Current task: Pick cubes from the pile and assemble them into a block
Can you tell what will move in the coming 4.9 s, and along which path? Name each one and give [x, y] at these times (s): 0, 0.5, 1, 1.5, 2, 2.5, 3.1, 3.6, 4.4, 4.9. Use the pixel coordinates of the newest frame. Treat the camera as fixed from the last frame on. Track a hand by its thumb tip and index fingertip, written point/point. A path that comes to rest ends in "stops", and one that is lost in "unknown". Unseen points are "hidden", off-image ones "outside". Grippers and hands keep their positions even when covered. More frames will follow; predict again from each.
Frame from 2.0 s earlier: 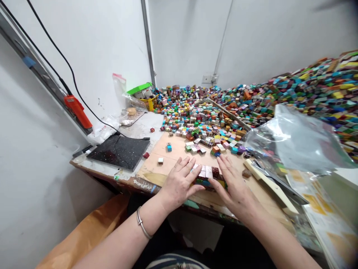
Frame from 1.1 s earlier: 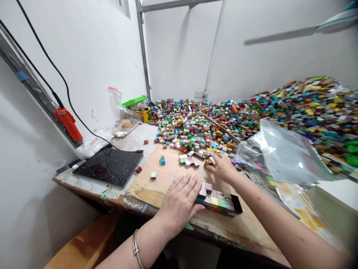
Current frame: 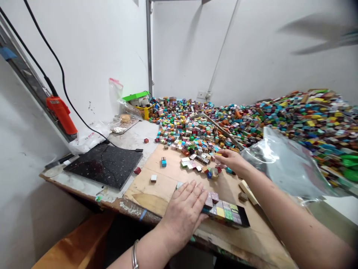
yellow and lilac cube cluster: [216, 157] [230, 212] [236, 214] [236, 218] hidden hidden hidden hidden hidden hidden
grey-green patterned cube cluster: hidden hidden [219, 175] [215, 172] [239, 208] [233, 205] stops
blue and orange cube pair: hidden hidden hidden hidden [217, 177] [217, 177] [217, 177] [215, 175] [249, 218] [248, 219]
left hand: [206, 218]/[209, 192] [204, 217]/[210, 193] [204, 217]/[211, 194] [203, 214]/[214, 196] stops
right hand: [213, 156]/[214, 155] [233, 217]/[228, 204] [226, 215]/[228, 200] [214, 178]/[214, 169] [240, 217]/[232, 195] [237, 216]/[227, 191] [232, 194]/[221, 186] [215, 178]/[213, 173] [245, 219]/[238, 206] [229, 175]/[226, 176]

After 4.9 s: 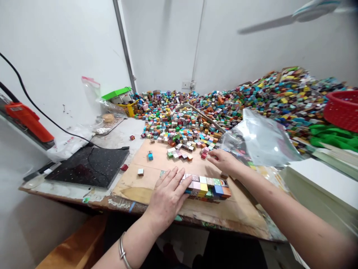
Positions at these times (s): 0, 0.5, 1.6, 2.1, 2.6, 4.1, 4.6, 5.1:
red brick-pattern cube: [204, 153] [207, 155] [213, 190] stops
left hand: [185, 194]/[192, 177] [185, 195]/[192, 177] [185, 196]/[193, 178] [186, 196]/[193, 178] [186, 195]/[193, 177] [151, 142]/[149, 139] [151, 144]/[152, 140] [150, 144]/[153, 140]
right hand: [209, 157]/[208, 158] [207, 157]/[206, 154] [218, 194]/[213, 185] [216, 195]/[217, 175] [217, 197]/[219, 175] [192, 141]/[187, 141] unknown

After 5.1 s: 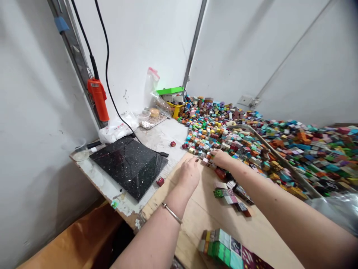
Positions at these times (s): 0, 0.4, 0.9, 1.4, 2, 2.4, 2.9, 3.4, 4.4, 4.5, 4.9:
blue, white and brown cube cluster: hidden hidden [217, 150] [208, 165] [205, 180] stops
white cube strip with barcode pattern: hidden hidden hidden hidden hidden [207, 162] [244, 207] [244, 256] stops
green, pink and maroon cube cluster: [228, 196] [228, 196] [228, 196] [228, 196] [228, 196] [228, 196] [228, 196] [228, 196] [266, 202] [278, 207] outside
left hand: [195, 163]/[198, 158] [195, 164]/[199, 159] [196, 165]/[201, 161] [191, 160]/[195, 155] [202, 170]/[199, 164] [206, 174]/[199, 165] [201, 167]/[198, 164] [201, 168]/[199, 164] [202, 167]/[200, 164] [203, 167]/[201, 164] [211, 168]/[208, 163]
right hand: [208, 158]/[211, 156] [218, 163]/[206, 153] [219, 163]/[214, 151] [210, 172]/[212, 165] [216, 173]/[207, 165] [208, 164]/[210, 163] [249, 219]/[243, 209] [251, 239]/[242, 223] [261, 205]/[256, 197] [274, 210]/[267, 203] outside/[309, 254]

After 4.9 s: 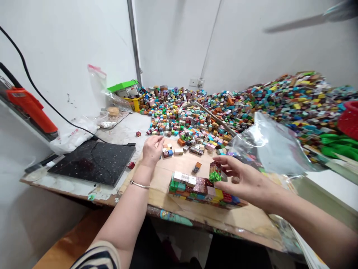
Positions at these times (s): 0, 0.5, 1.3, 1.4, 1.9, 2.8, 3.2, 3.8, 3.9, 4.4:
white cube strip with barcode pattern: [185, 178] [189, 179] [186, 175] [183, 173] [169, 180] [151, 188] [150, 189] hidden hidden hidden
green, pink and maroon cube cluster: [217, 173] [215, 186] [210, 189] [209, 188] [194, 186] [188, 195] stops
single white-topped cube: hidden [145, 174] [145, 174] [145, 174] [145, 174] [145, 174] [145, 174] [176, 179] stops
left hand: [163, 139]/[164, 137] [185, 186]/[189, 167] [185, 182]/[186, 170] [181, 180]/[183, 167] [163, 188]/[165, 172] [149, 192]/[149, 181] [147, 174]/[146, 170] [172, 193]/[174, 179] [174, 193]/[175, 180] [178, 192]/[185, 175]
right hand: [216, 179]/[211, 161] [211, 192]/[207, 170] [215, 193]/[210, 174] [214, 193]/[209, 172] [196, 189]/[199, 176] [205, 235]/[201, 212] [213, 251]/[206, 230] [194, 194]/[197, 172] [188, 191]/[194, 167] [189, 188]/[188, 169]

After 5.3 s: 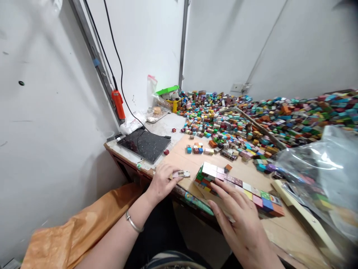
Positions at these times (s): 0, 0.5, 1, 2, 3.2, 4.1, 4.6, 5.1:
white cube strip with barcode pattern: [182, 174] [230, 195] [234, 178] stops
dark grey patterned cube cluster: [228, 155] [228, 155] [228, 155] [227, 153] [247, 180] [228, 178] [240, 186] [240, 186]
left hand: [181, 179]/[181, 171] [225, 202]/[230, 186] [217, 186]/[227, 164] [216, 186]/[226, 172] [217, 186]/[226, 171] [217, 184]/[228, 171] [187, 169]/[188, 156] [182, 169]/[185, 163]
right hand: [213, 201]/[212, 183] [236, 203]/[233, 189] [246, 180]/[243, 175] [229, 155]/[226, 149] [254, 185]/[249, 173] [230, 184]/[231, 170] [251, 156]/[248, 151] unknown

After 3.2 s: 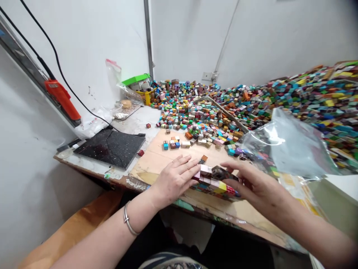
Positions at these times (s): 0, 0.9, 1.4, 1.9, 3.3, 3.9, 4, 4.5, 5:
dark grey patterned cube cluster: [220, 173] [205, 172] [215, 179] [215, 179] [215, 179] [215, 179] [215, 179] hidden hidden
orange cube cluster: hidden hidden [189, 135] [189, 135] [193, 133] [236, 179] [234, 181] [231, 183] [228, 185]
left hand: [194, 183]/[202, 167] [194, 181]/[203, 166] [164, 170]/[163, 155] [159, 170]/[162, 163] [160, 170]/[163, 166] [205, 190]/[212, 161] [215, 200]/[226, 169] [215, 195]/[226, 174] [215, 199]/[230, 179]
right hand: [227, 178]/[222, 165] [206, 178]/[206, 163] [222, 145]/[220, 140] unknown

